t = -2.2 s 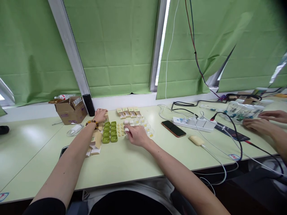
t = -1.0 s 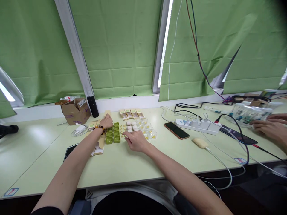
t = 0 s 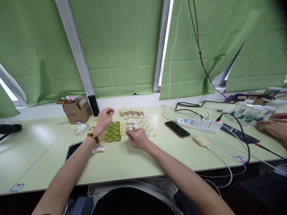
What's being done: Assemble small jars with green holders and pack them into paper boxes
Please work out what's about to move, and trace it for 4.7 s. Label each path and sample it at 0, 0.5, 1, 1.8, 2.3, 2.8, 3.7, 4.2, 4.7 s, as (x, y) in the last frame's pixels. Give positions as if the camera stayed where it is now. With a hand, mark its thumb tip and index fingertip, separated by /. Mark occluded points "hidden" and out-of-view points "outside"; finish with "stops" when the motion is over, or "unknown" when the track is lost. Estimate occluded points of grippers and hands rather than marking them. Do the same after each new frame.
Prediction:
green plastic holder: (118, 138) (119, 138) (119, 138) (128, 129) (126, 131) (125, 130) (118, 128) stops
left hand: (112, 113)/(114, 113) (116, 137)/(116, 139) (117, 139)/(115, 143) (119, 133)/(120, 130) (121, 134)/(126, 131) (123, 131)/(123, 128) (121, 132)/(120, 124) (121, 132)/(118, 123) (121, 131)/(117, 123)
right hand: (129, 134)/(127, 135) (134, 132)/(132, 133) (130, 134)/(129, 134) (128, 132)/(128, 124) (126, 135)/(125, 127) (126, 135)/(125, 126) (129, 130)/(127, 129) (129, 139)/(128, 139) (129, 133)/(124, 132)

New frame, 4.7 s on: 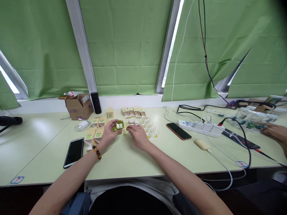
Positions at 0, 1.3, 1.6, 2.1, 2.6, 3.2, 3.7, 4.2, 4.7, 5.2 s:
green plastic holder: (120, 125) (124, 129) (126, 131) (126, 132) (126, 133) (126, 132) (126, 131) stops
left hand: (123, 129)/(119, 121) (125, 133)/(125, 125) (127, 135)/(127, 127) (127, 136)/(128, 127) (127, 137)/(129, 128) (127, 136)/(129, 127) (127, 135)/(126, 124) (124, 129)/(124, 130) stops
right hand: (131, 132)/(125, 131) (130, 130)/(129, 128) (130, 131)/(128, 130) (129, 132)/(128, 133) (129, 132)/(128, 134) (130, 133)/(127, 132) (129, 134)/(126, 126) (129, 133)/(129, 126) stops

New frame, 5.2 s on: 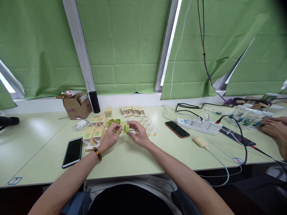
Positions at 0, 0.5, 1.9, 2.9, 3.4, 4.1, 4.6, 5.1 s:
green plastic holder: (127, 128) (127, 127) (126, 129) (126, 129) (126, 128) (128, 128) (123, 127) (119, 124)
left hand: (122, 127)/(121, 130) (118, 125)/(119, 124) (124, 132)/(125, 124) (125, 132)/(124, 124) (125, 132)/(124, 124) (125, 133)/(127, 123) (124, 131)/(124, 123) (122, 128)/(117, 121)
right hand: (127, 132)/(128, 125) (128, 131)/(128, 124) (129, 133)/(124, 129) (130, 133)/(124, 130) (130, 133)/(124, 129) (131, 123)/(130, 130) (133, 122)/(130, 126) (139, 132)/(138, 129)

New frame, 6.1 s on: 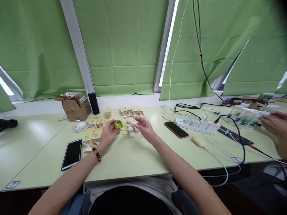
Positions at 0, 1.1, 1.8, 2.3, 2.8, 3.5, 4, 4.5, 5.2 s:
green plastic holder: (118, 125) (119, 126) (121, 126) (122, 129) (124, 130) (121, 128) stops
small white jar: (133, 122) (133, 124) (128, 126) (127, 128) (127, 129) (125, 127) (125, 131) (125, 130) (122, 130)
left hand: (121, 129)/(116, 122) (122, 130)/(118, 122) (122, 131)/(120, 123) (123, 133)/(123, 124) (124, 133)/(124, 125) (123, 130)/(123, 122) (125, 131)/(127, 126) stops
right hand: (135, 125)/(133, 120) (133, 128)/(130, 121) (128, 127)/(127, 125) (126, 130)/(124, 128) (126, 130)/(123, 128) (124, 133)/(126, 124) (125, 133)/(123, 127) (125, 133)/(122, 127) (124, 134)/(121, 125)

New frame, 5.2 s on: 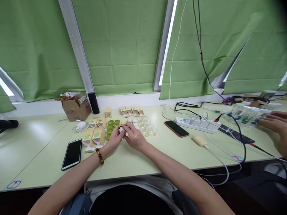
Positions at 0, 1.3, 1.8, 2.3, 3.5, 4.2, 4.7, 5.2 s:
small yellow loop clip: hidden hidden hidden (121, 129) (115, 125) hidden hidden hidden
small white jar: (122, 130) (124, 128) (126, 126) (129, 128) (123, 125) stops
clear plastic cover with yellow label: (146, 134) (146, 134) hidden hidden (146, 132) (130, 128) (129, 123) (129, 125)
left hand: (125, 129)/(126, 126) (120, 127)/(123, 126) (123, 130)/(122, 122) (126, 134)/(123, 124) (123, 130)/(119, 122) (120, 129)/(120, 122) stops
right hand: (124, 134)/(121, 124) (125, 131)/(124, 124) (126, 131)/(126, 121) (125, 133)/(125, 125) (146, 131)/(145, 131) (130, 127)/(132, 128) (130, 122)/(131, 121) (128, 127)/(127, 120)

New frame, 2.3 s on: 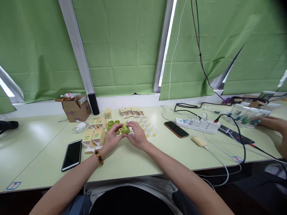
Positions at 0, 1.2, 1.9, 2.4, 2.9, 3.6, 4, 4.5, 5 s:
green plastic holder: (125, 129) (119, 126) (119, 127) (118, 127) (118, 127) (118, 127) (118, 126) (119, 126) (122, 128)
small yellow loop clip: (121, 130) (115, 126) hidden hidden hidden hidden hidden (115, 125) (117, 127)
small white jar: (129, 128) (123, 126) (122, 127) (120, 126) (120, 126) (120, 124) (120, 123) (123, 125) (125, 128)
clear plastic cover with yellow label: hidden (146, 133) (130, 129) (129, 124) (129, 126) (133, 124) (130, 124) (128, 127) (128, 128)
left hand: (126, 134)/(123, 125) (123, 131)/(119, 122) (120, 130)/(120, 122) (119, 129)/(119, 122) (119, 129)/(119, 122) (118, 126)/(118, 124) (117, 124)/(118, 124) (122, 129)/(119, 121) (124, 133)/(122, 123)
right hand: (125, 134)/(125, 126) (146, 131)/(145, 132) (130, 127)/(132, 129) (130, 123)/(131, 122) (128, 127)/(127, 120) (137, 119)/(133, 120) (133, 125)/(133, 120) (127, 132)/(129, 124) (126, 134)/(127, 125)

